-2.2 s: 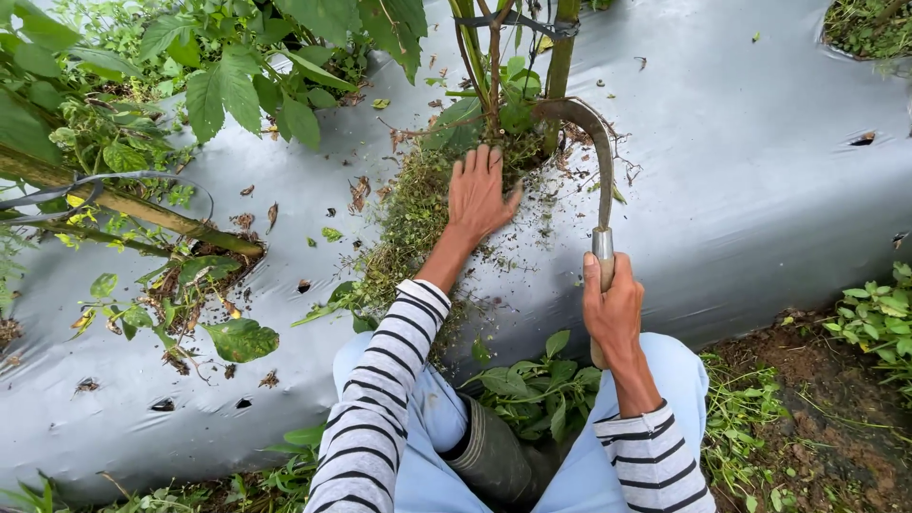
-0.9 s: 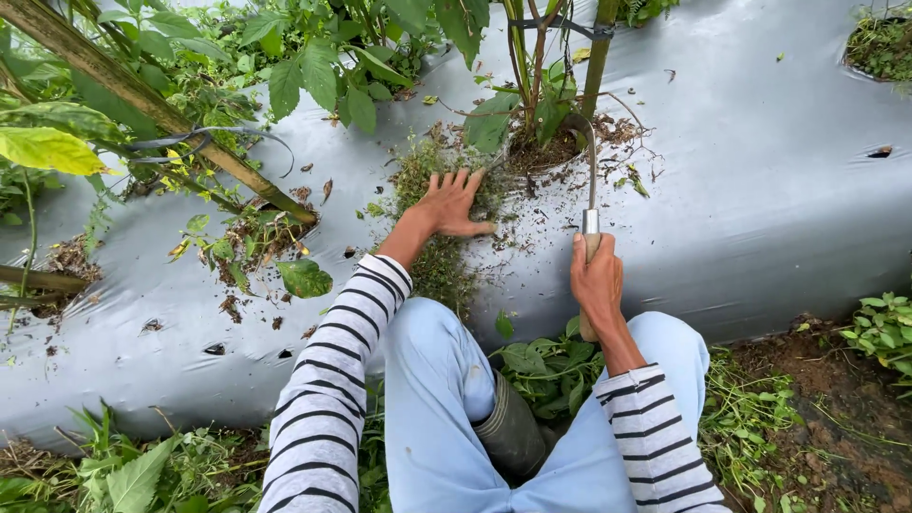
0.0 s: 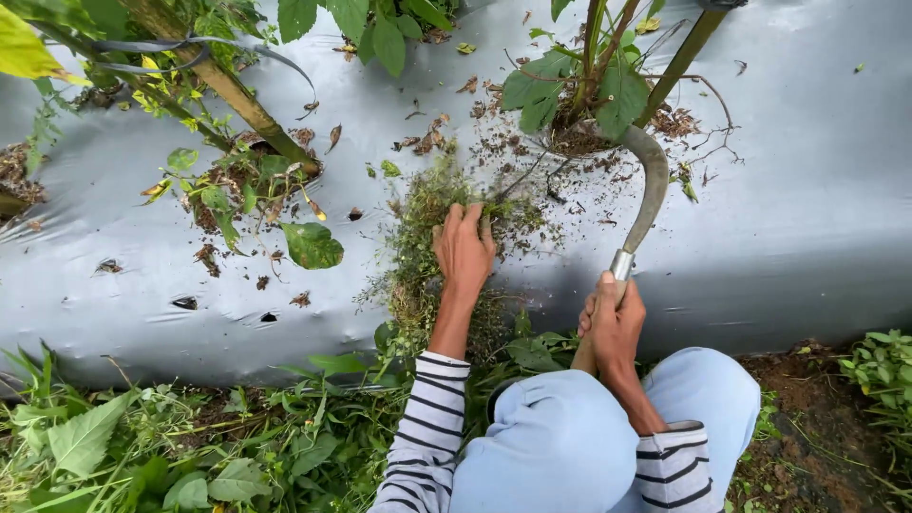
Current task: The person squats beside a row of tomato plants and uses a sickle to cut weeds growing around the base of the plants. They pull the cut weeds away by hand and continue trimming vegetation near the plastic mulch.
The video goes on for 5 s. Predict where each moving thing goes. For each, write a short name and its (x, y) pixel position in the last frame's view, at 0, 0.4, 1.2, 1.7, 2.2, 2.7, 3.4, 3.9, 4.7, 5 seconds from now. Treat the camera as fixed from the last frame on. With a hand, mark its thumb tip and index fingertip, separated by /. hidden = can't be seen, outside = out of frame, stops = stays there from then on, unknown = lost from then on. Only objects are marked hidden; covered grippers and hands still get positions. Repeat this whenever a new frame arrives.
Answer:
sickle with wooden handle: (630, 245) (670, 252) (597, 249) (645, 239) (704, 230) (694, 219) (638, 212) (617, 178) stops
clump of small-leaved weeds: (430, 259) (435, 239) (379, 298) (393, 313) stops
left hand: (484, 222)/(481, 206) (543, 244)/(531, 210) (443, 249)/(445, 231) (505, 268)/(500, 243) (608, 83)/(585, 92) (553, 147)/(549, 148) (525, 193)/(521, 190) stops
right hand: (609, 276)/(595, 289) (646, 281)/(632, 297) (584, 279)/(581, 300) (621, 269)/(606, 288) (672, 257)/(656, 274) (666, 247)/(647, 261) (623, 239)/(618, 261) (598, 203)/(597, 224) (596, 198)/(594, 221) (599, 207)/(596, 228)

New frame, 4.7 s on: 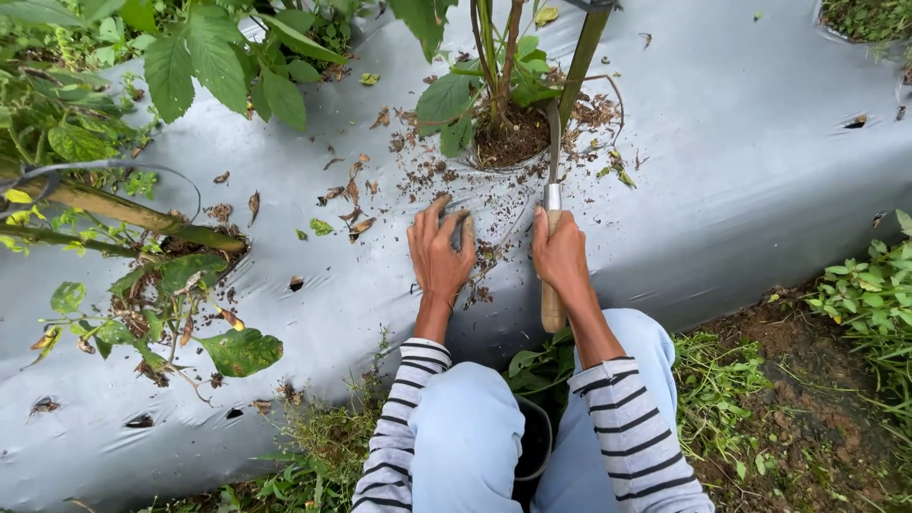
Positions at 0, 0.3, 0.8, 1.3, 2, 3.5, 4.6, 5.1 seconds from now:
sickle with wooden handle: (553, 180) (557, 185) (556, 197) (546, 187) (542, 191) (451, 150) (502, 178) (563, 198)
left hand: (467, 219)/(467, 216) (469, 221)/(466, 219) (465, 220)/(462, 220) (466, 221)/(463, 220) (462, 221)/(457, 221) (400, 238)/(406, 238) (391, 240)/(403, 240) (452, 180)/(445, 179)
right hand: (542, 209)/(546, 231) (546, 218)/(549, 238) (545, 228)/(547, 248) (534, 217)/(536, 234) (521, 224)/(531, 244) (449, 193)/(463, 182) (493, 211)/(503, 225) (555, 230)/(561, 253)

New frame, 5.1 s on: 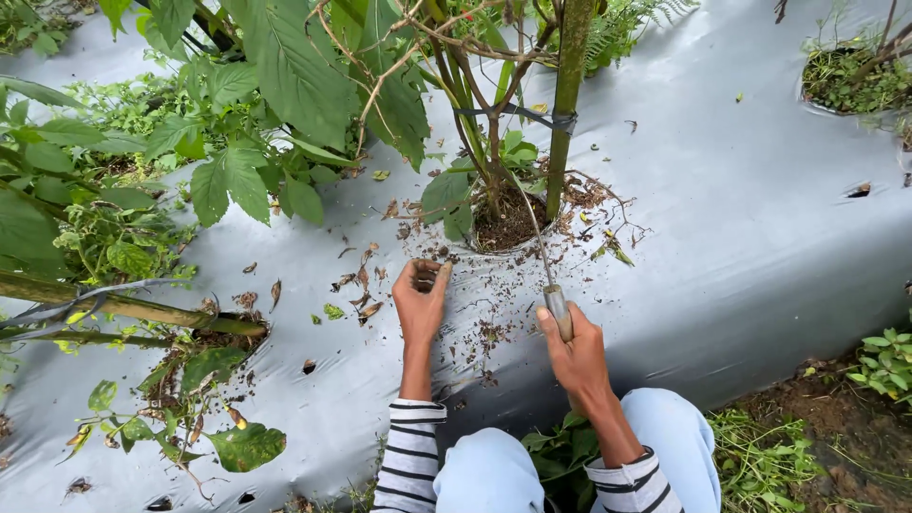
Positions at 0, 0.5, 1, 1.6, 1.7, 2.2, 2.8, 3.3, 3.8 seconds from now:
sickle with wooden handle: (550, 281) (479, 213) (441, 182) (465, 278) (466, 284) (453, 261) (456, 318) (478, 265) (516, 321)
leafy green branch: (328, 74) (328, 74) (328, 74) (328, 74) (328, 74) (176, 223) (217, 336) (226, 358) (254, 350)
left hand: (444, 267)/(439, 266) (427, 273)/(430, 262) (388, 301)/(391, 295) (344, 324)/(326, 314) (358, 337)/(358, 334) (245, 217)/(231, 205) (317, 307)/(305, 307) (350, 320)/(340, 324) (362, 389)/(350, 380)
right hand: (544, 313)/(552, 334) (476, 246)/(501, 253) (448, 229)/(456, 225) (479, 322)/(483, 306) (483, 329)/(485, 315) (468, 302)/(483, 293) (460, 348)/(480, 364) (482, 305)/(495, 324) (515, 366)/(522, 378)

